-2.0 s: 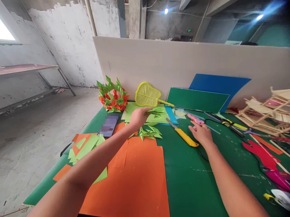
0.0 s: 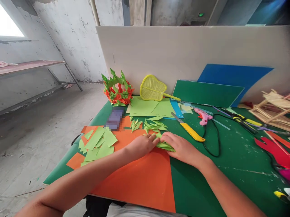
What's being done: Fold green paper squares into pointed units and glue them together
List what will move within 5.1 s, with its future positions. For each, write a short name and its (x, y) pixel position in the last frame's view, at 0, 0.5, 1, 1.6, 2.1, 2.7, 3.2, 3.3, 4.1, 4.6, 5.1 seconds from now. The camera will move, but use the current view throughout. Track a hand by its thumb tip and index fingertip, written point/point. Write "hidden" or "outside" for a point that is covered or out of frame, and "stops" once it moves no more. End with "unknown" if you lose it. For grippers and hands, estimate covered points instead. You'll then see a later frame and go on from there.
bunch of folded green paper units: (164, 144) (167, 139) (158, 139) (162, 134) (162, 132) (161, 130) (164, 127) stops
folded green paper triangle unit: hidden hidden hidden hidden (154, 138) (152, 143) (148, 141) (147, 140) (143, 141) (144, 145) (143, 147)
folded green paper triangle unit: hidden hidden hidden hidden hidden hidden (166, 135) (163, 139) (157, 145) (161, 156) (158, 159)
left hand: (149, 146)/(159, 140) (160, 145)/(164, 133) (150, 149)/(156, 135) (158, 146)/(160, 136) (149, 138)/(157, 128) (149, 150)/(154, 132) (139, 141)/(143, 141) (138, 141)/(141, 142) (140, 145)/(141, 144) (140, 143)/(142, 145) (141, 154)/(143, 152)
right hand: (170, 149)/(161, 143) (169, 146)/(168, 138) (161, 148)/(160, 137) (166, 140)/(166, 129) (164, 139)/(165, 126) (165, 135)/(159, 129) (173, 137)/(164, 129) (172, 142)/(161, 134) (160, 146)/(154, 147) (158, 151)/(152, 150) (154, 157)/(149, 151)

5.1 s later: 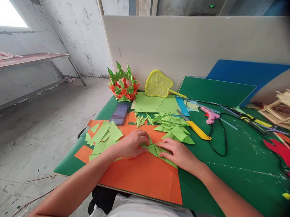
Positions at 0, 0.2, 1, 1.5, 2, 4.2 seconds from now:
pink hot glue gun: (210, 115) (210, 115) (210, 115) (210, 115) (210, 115) (220, 103)
folded green paper triangle unit: (149, 142) (149, 142) (149, 139) (146, 137) stops
right hand: (160, 153)/(155, 146) (161, 155)/(155, 148) (159, 158)/(154, 152) (160, 158)/(154, 154) (160, 158)/(154, 155) (217, 110)/(216, 110)

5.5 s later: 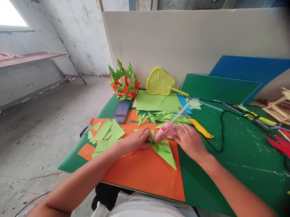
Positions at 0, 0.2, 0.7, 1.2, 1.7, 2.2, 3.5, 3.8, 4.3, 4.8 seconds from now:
pink hot glue gun: (166, 131) (167, 131) (166, 137) (168, 133) (198, 113) (203, 117) (207, 122) stops
folded green paper triangle unit: (150, 135) (150, 135) (150, 135) (150, 136) (145, 132) stops
left hand: (148, 144)/(150, 141) (148, 144)/(150, 141) (148, 144)/(150, 141) (149, 144)/(151, 139) (152, 144)/(158, 143) (152, 145)/(163, 146) (157, 152)/(158, 149) (156, 151)/(157, 150) (158, 150)/(157, 152) (160, 149)/(157, 149)
right hand: (174, 133)/(173, 130) (175, 132)/(174, 130) (172, 138)/(172, 134) (172, 136)/(174, 132) (202, 120)/(207, 115) (208, 121)/(212, 118) (166, 173)/(160, 158) (164, 168)/(159, 158) (163, 165)/(159, 158) (186, 130)/(181, 128)

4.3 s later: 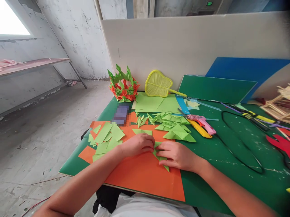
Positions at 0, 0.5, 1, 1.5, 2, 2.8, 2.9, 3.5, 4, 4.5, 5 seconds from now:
folded green paper triangle unit: (143, 133) (142, 133) (132, 127) (133, 128) (134, 128) (134, 127) (134, 127) (142, 124) (142, 124) (136, 121) (130, 120)
folded green paper triangle unit: (161, 154) (161, 154) (152, 144) (153, 144) (153, 143) (154, 144) (154, 143) (154, 136) (154, 136) (154, 136) (151, 134)
folded green paper triangle unit: (180, 133) (180, 133) (176, 140) (180, 150) (184, 156) (192, 164) (192, 163) (193, 163) (195, 163) (195, 168) (182, 138)
left hand: (155, 150)/(154, 152) (157, 149)/(154, 149) (147, 140)/(146, 138) (151, 143)/(150, 139) (152, 144)/(151, 137) (153, 144)/(150, 138) (152, 143)/(150, 139) (148, 123)/(147, 115) (139, 111)/(138, 107) (152, 132)/(152, 134) (149, 132)/(148, 131)
right hand: (159, 164)/(156, 157) (180, 131)/(176, 128) (178, 136)/(181, 135) (177, 144)/(181, 145) (182, 151)/(182, 146) (195, 164)/(190, 154) (195, 164)/(191, 154) (194, 163)/(186, 148) (196, 164)/(187, 147) (200, 170)/(194, 163) (182, 138)/(183, 139)

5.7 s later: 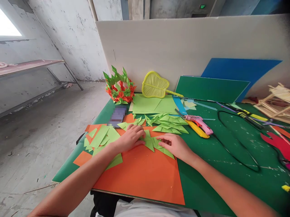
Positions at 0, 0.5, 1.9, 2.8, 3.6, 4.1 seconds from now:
folded green paper triangle unit: (163, 147) (161, 151) (160, 152) (161, 153) (159, 151) (159, 151)
left hand: (146, 142)/(144, 139) (148, 147)/(145, 139) (149, 147)/(151, 146) (151, 148)/(150, 147) (148, 144)/(152, 142) (146, 145)/(145, 143)
right hand: (159, 143)/(155, 140) (157, 147)/(152, 140) (156, 149)/(153, 146) (157, 149)/(155, 148) (199, 125)/(202, 125) (200, 122)/(205, 125)

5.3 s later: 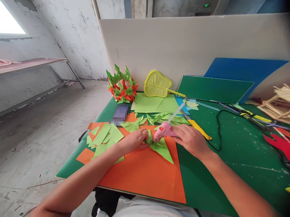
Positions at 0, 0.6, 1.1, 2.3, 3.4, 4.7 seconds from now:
pink hot glue gun: (164, 131) (164, 131) (165, 128) (196, 119) (200, 122) (200, 122)
left hand: (148, 145)/(147, 141) (149, 145)/(147, 141) (148, 145)/(147, 141) (148, 145)/(147, 141) (150, 147)/(149, 142) (153, 148)/(153, 148)
right hand: (172, 135)/(169, 128) (170, 135)/(170, 127) (171, 134)/(171, 126) (201, 124)/(203, 120) (161, 161)/(154, 151) (162, 162)/(155, 149)

